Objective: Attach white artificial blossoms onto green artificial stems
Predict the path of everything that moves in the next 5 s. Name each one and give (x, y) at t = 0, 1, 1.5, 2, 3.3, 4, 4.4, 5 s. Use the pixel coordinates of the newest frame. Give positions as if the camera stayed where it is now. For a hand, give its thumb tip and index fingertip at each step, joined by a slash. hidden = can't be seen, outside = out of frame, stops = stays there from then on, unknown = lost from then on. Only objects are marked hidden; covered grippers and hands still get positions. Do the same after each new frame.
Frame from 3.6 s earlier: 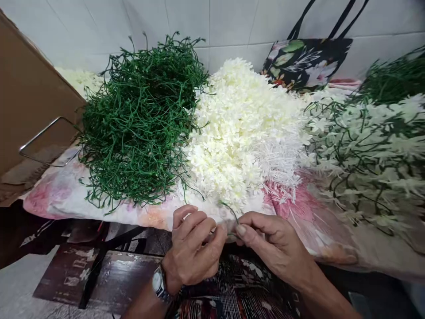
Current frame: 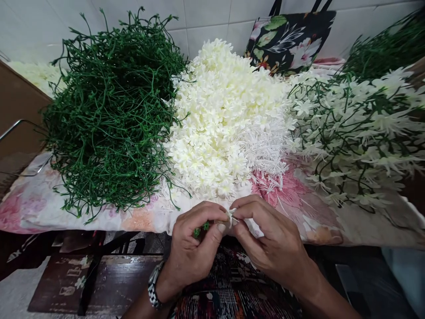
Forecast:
green forked artificial stem: (201, 229) (211, 227) (215, 232) (213, 223) (211, 221) (216, 224) (219, 224) (213, 221)
white artificial blossom: (229, 218) (240, 223) (236, 224) (232, 217) (229, 217) (234, 220) (234, 218) (232, 221)
left hand: (221, 220)/(230, 225) (220, 221)/(235, 213) (222, 224)/(230, 232) (219, 218)/(227, 227) (218, 219)/(226, 228) (222, 220)/(230, 231) (223, 218)/(232, 228) (223, 221)/(226, 228)
right hand: (239, 217)/(234, 223) (245, 221)/(245, 228) (245, 223)/(242, 232) (239, 216)/(236, 225) (236, 220)/(233, 220) (243, 221)/(238, 224) (241, 217)/(237, 222) (244, 220)/(239, 220)

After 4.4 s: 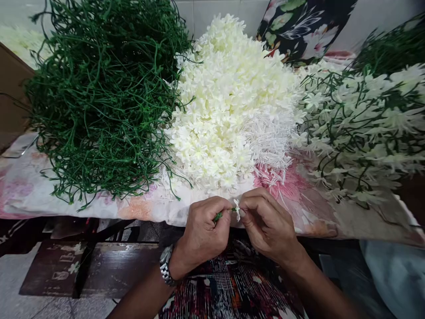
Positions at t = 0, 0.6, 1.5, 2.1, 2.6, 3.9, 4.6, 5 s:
green forked artificial stem: (220, 214) (215, 211) (209, 211) (200, 213) (206, 203) (233, 198) (226, 213) (229, 219)
white artificial blossom: (237, 209) (235, 212) (213, 186) (185, 215) (206, 210) (221, 201) (210, 216) (216, 227)
thin white stamen pin: hidden hidden hidden hidden (271, 183) (283, 195) (249, 214) (249, 214)
left hand: (226, 209)/(234, 219) (226, 212)/(228, 219) (220, 206)/(219, 194) (210, 211)/(213, 216) (199, 213)/(218, 201) (253, 201)/(255, 203) (241, 212)/(245, 209) (239, 212)/(244, 209)
right hand: (244, 208)/(241, 213) (248, 211)/(244, 211) (218, 224)/(213, 222) (240, 216)/(223, 216) (274, 185)/(269, 188) (289, 194)/(283, 198) (255, 213)/(250, 220) (249, 212)/(246, 217)

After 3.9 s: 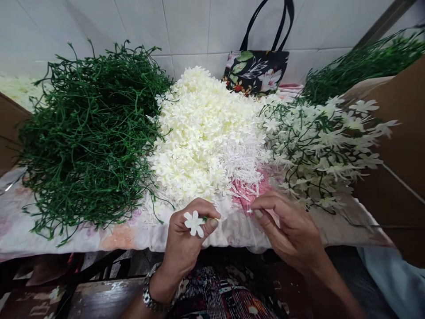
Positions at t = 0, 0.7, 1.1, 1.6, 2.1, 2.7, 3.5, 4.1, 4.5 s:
green forked artificial stem: (205, 219) (200, 234) (204, 240) (205, 239) (194, 234) (208, 234) (207, 233) (206, 228) (207, 230)
white artificial blossom: (194, 222) (185, 238) (191, 249) (193, 248) (183, 237) (194, 238) (197, 237) (201, 233) (195, 233)
white artificial blossom: hidden (215, 231) (215, 230) (216, 230) (210, 231) (222, 225) (212, 227) (211, 226) (218, 232)
thin white stamen pin: (250, 211) (219, 233) (218, 233) (217, 232) (217, 232) hidden hidden hidden hidden
left hand: (221, 219)/(222, 222) (213, 231)/(216, 229) (213, 232)/(216, 229) (210, 232)/(218, 231) (208, 230)/(207, 231) (209, 229)/(222, 222) (206, 231)/(213, 246) (204, 235)/(213, 243) (207, 231)/(213, 239)
right hand: (254, 210)/(249, 214) (224, 231)/(219, 239) (221, 231)/(218, 236) (219, 228)/(218, 236) (211, 238)/(207, 224) (229, 224)/(228, 232) (222, 227)/(215, 237) (216, 229)/(211, 234) (227, 238)/(223, 229)

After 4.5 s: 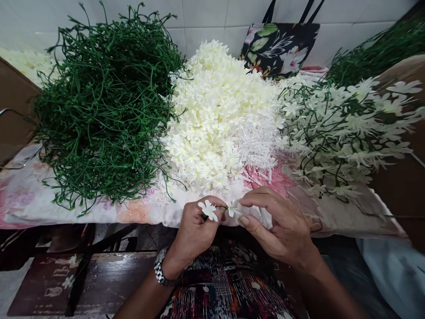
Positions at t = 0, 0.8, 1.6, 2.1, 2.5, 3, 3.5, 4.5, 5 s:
green forked artificial stem: (220, 207) (226, 214) (229, 214) (230, 213) (231, 211) (219, 208) (215, 207) (205, 199) (208, 200)
white artificial blossom: (209, 210) (214, 216) (221, 216) (222, 217) (226, 217) (206, 207) (202, 204) (193, 198) (196, 200)
white artificial blossom: (232, 209) (236, 213) (235, 211) (236, 211) (235, 212) (230, 211) (228, 206) (222, 196) (223, 195)
left hand: (221, 208)/(227, 216) (224, 215)/(231, 220) (223, 214)/(233, 220) (222, 214)/(232, 220) (222, 216)/(231, 223) (224, 208)/(225, 215) (226, 206)/(222, 215) (219, 196)/(215, 206) (223, 196)/(216, 205)
right hand: (242, 214)/(240, 206) (244, 213)/(238, 217) (242, 211)/(237, 216) (242, 213)/(242, 224) (242, 213)/(241, 226) (239, 222)/(234, 201) (236, 208)/(231, 210) (232, 204)/(229, 203) (232, 207)/(224, 208)

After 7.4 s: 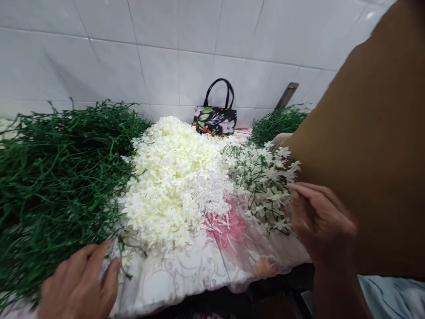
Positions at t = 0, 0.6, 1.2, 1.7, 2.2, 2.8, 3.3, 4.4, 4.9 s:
green forked artificial stem: hidden (103, 266) outside (122, 290) (157, 286) (144, 279) (163, 276) (175, 277) (170, 277)
white artificial blossom: hidden hidden hidden hidden hidden hidden hidden (190, 255) (190, 273)
thin white stamen pin: hidden hidden hidden hidden hidden (216, 234) (190, 236) (198, 250) (197, 268)
left hand: (112, 258)/(115, 243) (83, 276)/(67, 249) outside (115, 294)/(126, 281) (159, 269)/(165, 276) (164, 263)/(165, 271) (170, 265)/(175, 260) (176, 265)/(181, 274) (186, 276)/(184, 281)
right hand: (294, 197)/(285, 188) (186, 262)/(177, 260) (114, 287)/(108, 281) (139, 278)/(138, 288) (174, 285)/(180, 296) (218, 235)/(220, 240) (200, 241)/(190, 238) (207, 251)/(200, 255) (197, 268)/(195, 270)

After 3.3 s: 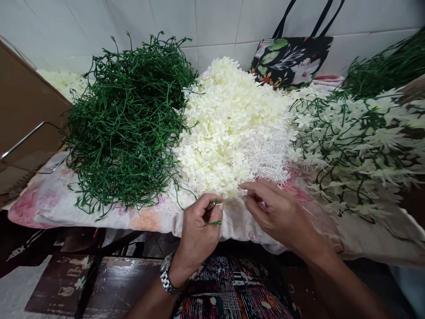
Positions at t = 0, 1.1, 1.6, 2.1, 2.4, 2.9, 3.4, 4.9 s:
green forked artificial stem: (214, 214) (226, 218) (222, 217) (223, 223) (223, 224) (223, 223) (223, 224) (227, 236)
white artificial blossom: hidden (240, 205) (243, 219) (244, 224) (243, 225) (242, 225) (242, 228) (250, 222)
thin white stamen pin: (240, 190) (249, 203) (252, 217) (251, 222) hidden hidden hidden hidden
left hand: (220, 208)/(225, 205) (226, 210)/(231, 217) (237, 220)/(236, 224) (238, 223)/(239, 229) (239, 225)/(238, 230) (238, 224)/(236, 230) (248, 226)/(239, 226) (239, 224)/(247, 230)
right hand: (252, 196)/(241, 191) (260, 206)/(252, 208) (251, 217)/(250, 218) (249, 221)/(248, 222) (251, 224)/(248, 223) (249, 226)/(246, 225) (248, 228)/(246, 230) (255, 223)/(253, 225)

